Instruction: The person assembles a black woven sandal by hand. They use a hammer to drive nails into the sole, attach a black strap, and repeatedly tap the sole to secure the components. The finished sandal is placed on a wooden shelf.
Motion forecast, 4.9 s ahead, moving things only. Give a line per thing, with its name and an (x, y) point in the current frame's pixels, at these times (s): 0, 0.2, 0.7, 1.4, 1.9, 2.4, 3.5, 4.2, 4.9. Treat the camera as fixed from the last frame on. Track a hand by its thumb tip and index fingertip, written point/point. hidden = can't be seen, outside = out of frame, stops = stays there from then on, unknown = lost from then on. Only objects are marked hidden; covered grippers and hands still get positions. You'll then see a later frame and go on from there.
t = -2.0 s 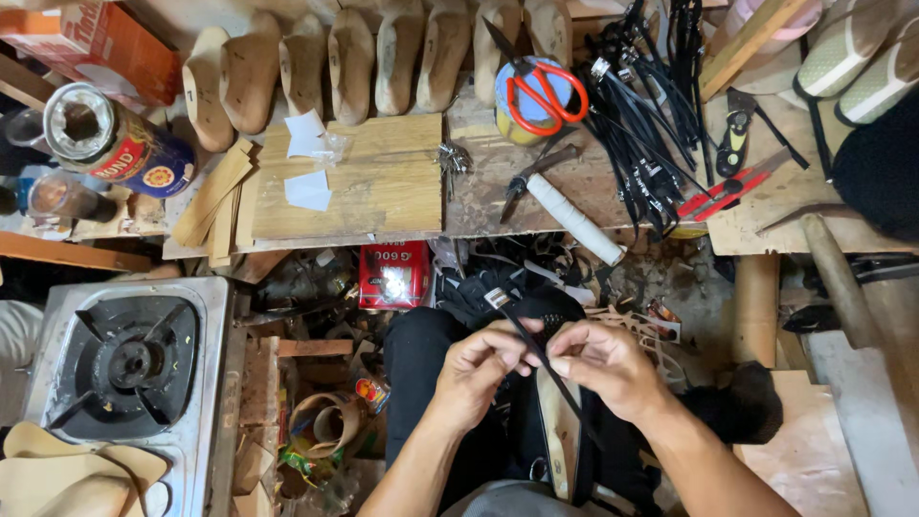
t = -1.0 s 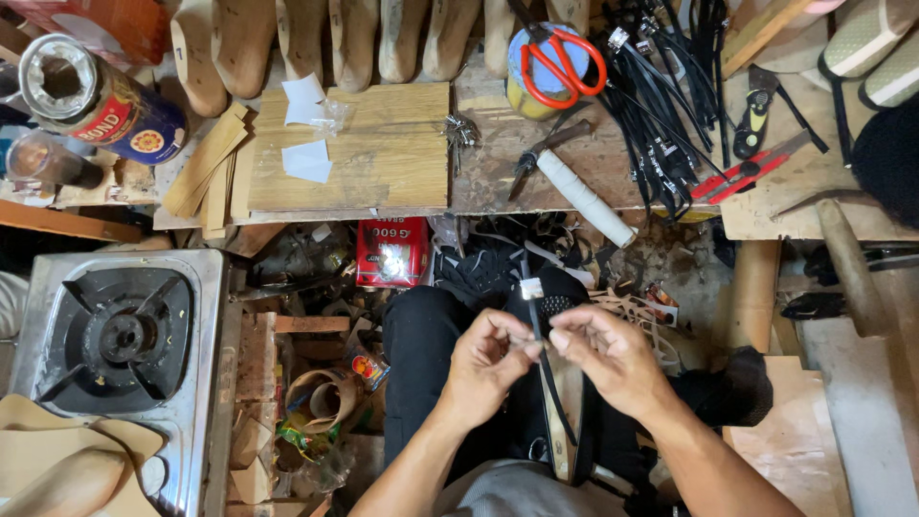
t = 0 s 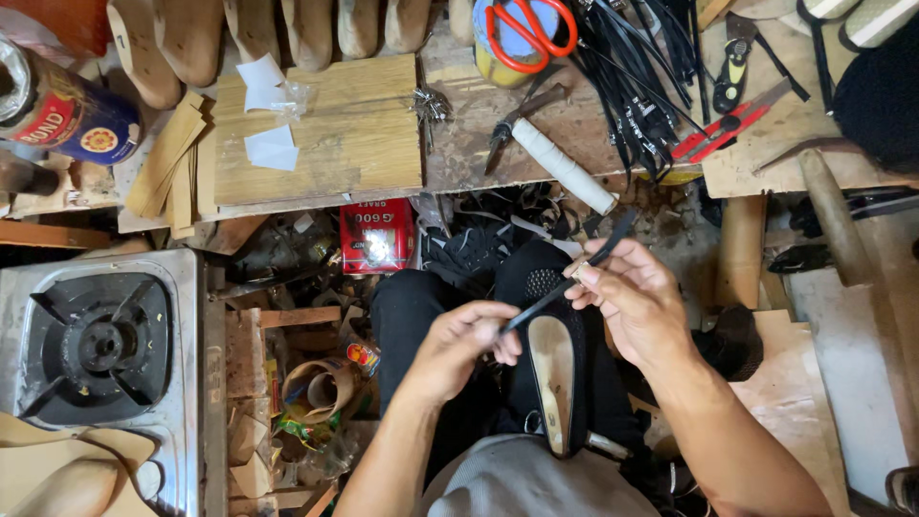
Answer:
thin black strap with silver buckle: (551, 296) (531, 298) (507, 308) (531, 360) (549, 370) (556, 375) (475, 488) (463, 487) (454, 511)
black woven sandal on wooden last: (553, 362) (553, 362) (553, 362) (553, 362) (553, 362) (553, 362) (444, 422) (441, 429) (441, 442)
left hand: (484, 328)/(512, 313) (467, 335)/(491, 303) (482, 312)/(511, 300) (485, 352)/(509, 353) (505, 373)/(516, 378) (518, 384)/(524, 389) (424, 413)/(473, 416) (418, 419)/(467, 422) (416, 429)/(473, 435)
right hand: (593, 274)/(593, 256) (594, 281)/(586, 268) (579, 293)/(561, 286) (616, 364)/(611, 363) (602, 398)/(599, 397) (601, 406)/(598, 404) (511, 479)/(509, 480) (499, 481)/(502, 485) (496, 494)/(513, 483)

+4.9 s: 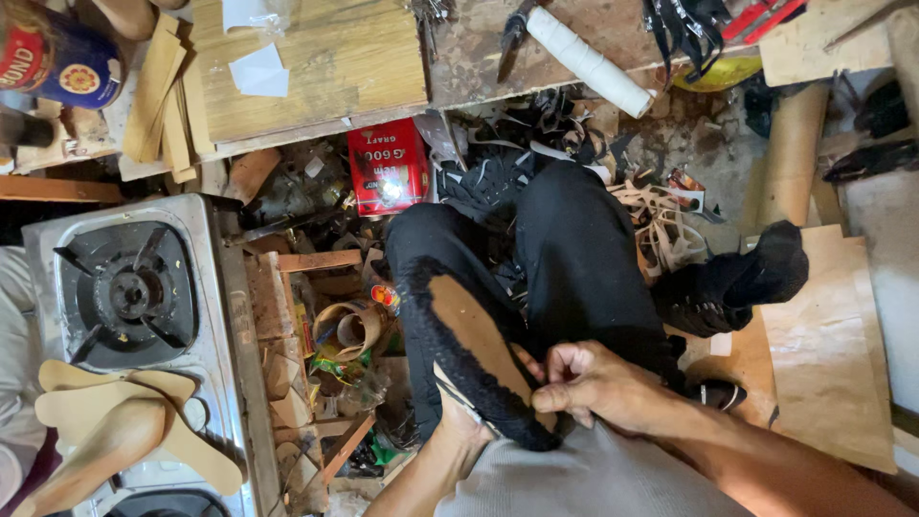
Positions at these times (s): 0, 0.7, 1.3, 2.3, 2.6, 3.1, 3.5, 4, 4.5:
thin black strap with silver buckle: (495, 415) (587, 285) (596, 308) (434, 309) (418, 308) (419, 310) (419, 311) (420, 312) hidden
black woven sandal on wooden last: (477, 349) (593, 254) (608, 259) (494, 268) (477, 273) (470, 279) (467, 273) (481, 285) (496, 279)
hammer with white wrapped handle: (576, 53) (576, 53) (576, 53) (576, 53) (576, 53) (576, 53) (576, 53) (568, 58) (567, 289)
left hand: (450, 338)/(510, 342) (548, 297)/(552, 296) (556, 307)/(548, 287) (460, 307)/(439, 258) (452, 317)/(426, 256) (447, 316)/(419, 267) (454, 321)/(421, 273) (463, 328)/(427, 276) (477, 319)/(416, 244)
right hand: (538, 398)/(556, 388) (602, 277)/(578, 260) (634, 298)/(584, 264) (452, 302)/(452, 291) (448, 306)/(443, 301) (429, 298)/(421, 273) (429, 282)/(423, 238) (527, 121)/(522, 79) (530, 355)/(525, 320)

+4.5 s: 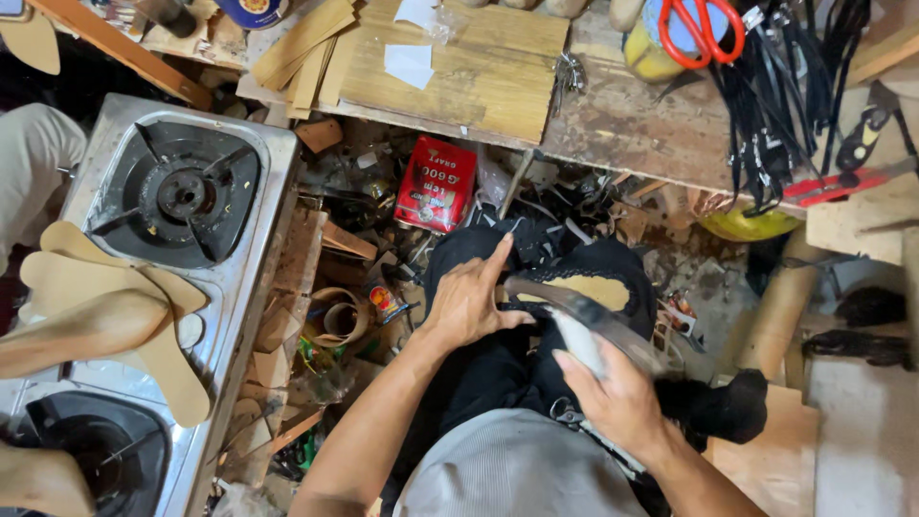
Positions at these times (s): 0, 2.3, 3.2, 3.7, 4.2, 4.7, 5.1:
black woven sandal on wooden last: (560, 293) (569, 231) (570, 308) (565, 313) (565, 310) (569, 319) (576, 320)
hammer with white wrapped handle: (586, 342) hidden (648, 282) (642, 285) (670, 296) (625, 377) (683, 381)
tan cardboard strip: hidden (423, 33) (563, 302) (561, 307) stops
left hand: (526, 323)/(504, 233) (390, 44)/(393, 46) (489, 296)/(499, 282) (511, 310)/(501, 284) (510, 307)/(500, 288) stops

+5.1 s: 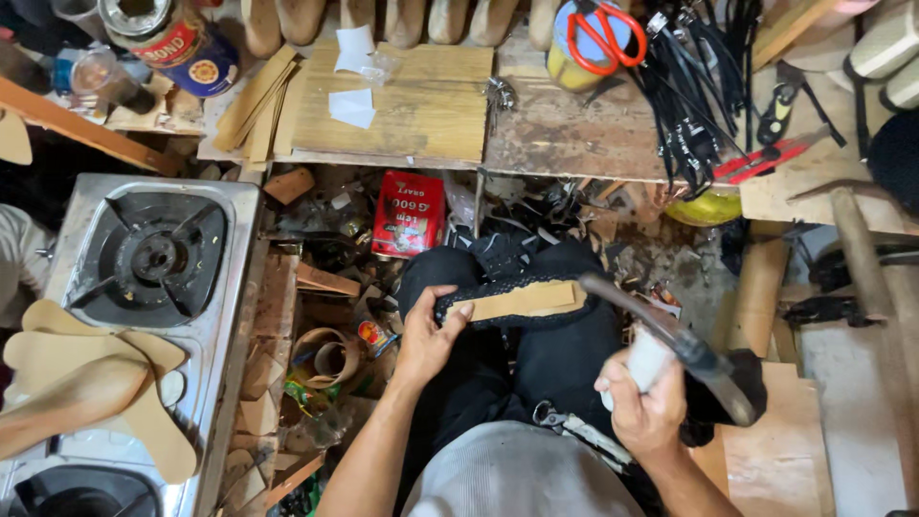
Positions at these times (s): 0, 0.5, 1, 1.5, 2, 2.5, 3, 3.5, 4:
thin black strap with silver buckle: hidden hidden hidden hidden hidden hidden (513, 368) (502, 339) (535, 256)
black woven sandal on wooden last: (517, 302) (499, 302) (494, 305) (489, 319) (492, 318) (510, 306) (527, 364) (527, 322) (527, 239)
hammer with white wrapped handle: (653, 356) (583, 341) (539, 347) (603, 373) (648, 367) (668, 364) (620, 227) (600, 169) (591, 146)
tan cardboard strip: (517, 302) (500, 299) (501, 302) (491, 315) (496, 316) (512, 305) hidden hidden hidden
left hand: (467, 308)/(456, 291) (453, 302)/(443, 284) (441, 303)/(437, 285) (413, 303)/(438, 292) (449, 318)/(441, 294) (458, 306)/(449, 288) (477, 400)/(470, 340) (499, 386)/(490, 310) (470, 262)/(482, 231)
right hand: (595, 352)/(609, 326) (570, 362)/(580, 345) (507, 364)/(513, 344) (512, 401)/(515, 389) (559, 395)/(559, 391) (616, 375)/(631, 360) (610, 246)/(626, 203) (599, 196)/(608, 168) (531, 319)/(559, 259)

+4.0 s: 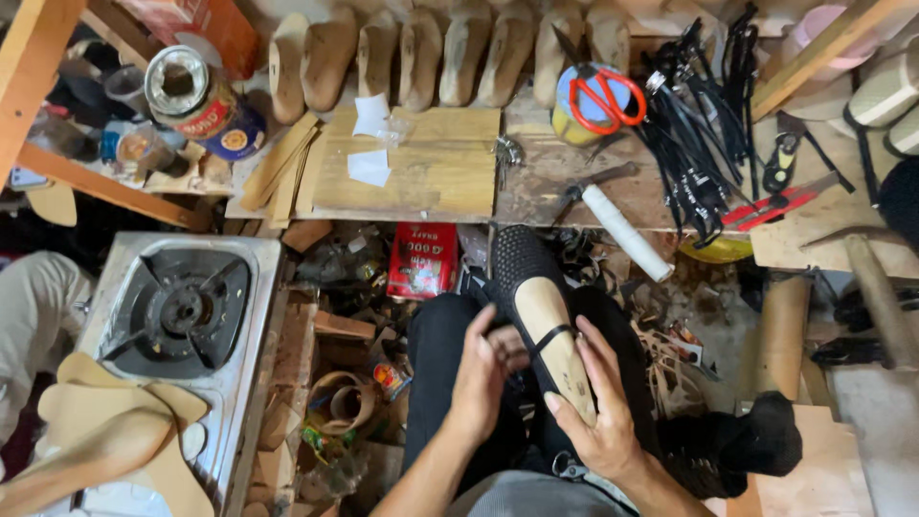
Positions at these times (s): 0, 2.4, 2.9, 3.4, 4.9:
black woven sandal on wooden last: (543, 319) outside outside outside hidden
wooden shoe last with insole: hidden outside outside outside (520, 360)

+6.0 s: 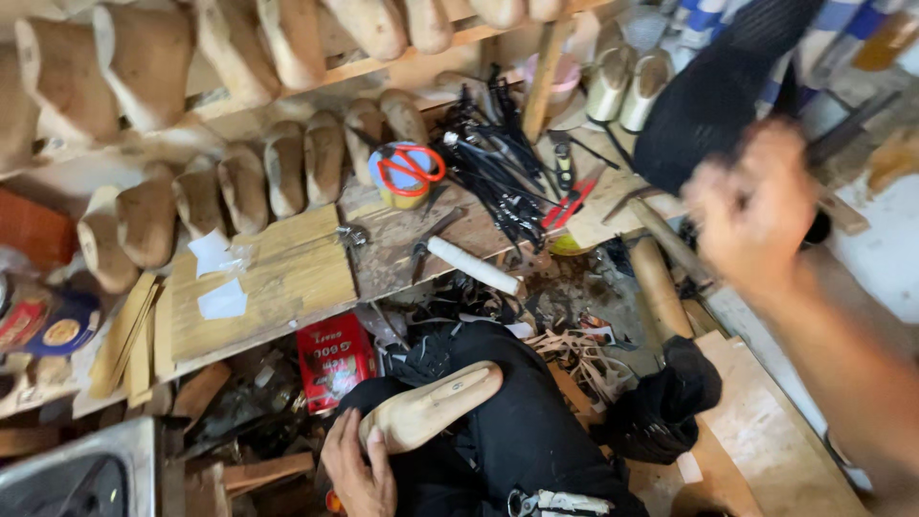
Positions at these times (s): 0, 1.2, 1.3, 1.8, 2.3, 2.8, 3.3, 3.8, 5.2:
wooden shoe last with insole: (431, 406) (444, 405) (445, 399) (438, 387) stops
black woven shoe upper: (725, 79) (421, 411) (420, 406) (424, 389) (424, 389) (424, 389) (424, 389) (424, 389) (444, 413)
small clear plastic piece: (237, 258) (237, 258) (237, 258) (237, 258) (237, 258) (255, 236) (276, 259) (469, 408) (549, 351)
left hand: (376, 426)/(350, 405) (366, 451)/(361, 461) (353, 445)/(347, 445) (241, 311)/(227, 295) (197, 249)/(192, 244) (186, 232)/(157, 212) (202, 268)/(178, 231) (380, 458)/(378, 425) (374, 448)/(365, 448)
right hand: (718, 174)/(734, 175) (495, 395)/(477, 356) (500, 397)/(487, 347) (504, 444)/(494, 424) (496, 434)/(488, 418) (467, 413)/(464, 390) (465, 406)/(465, 368) (433, 430)/(431, 420) (545, 357)/(545, 353)

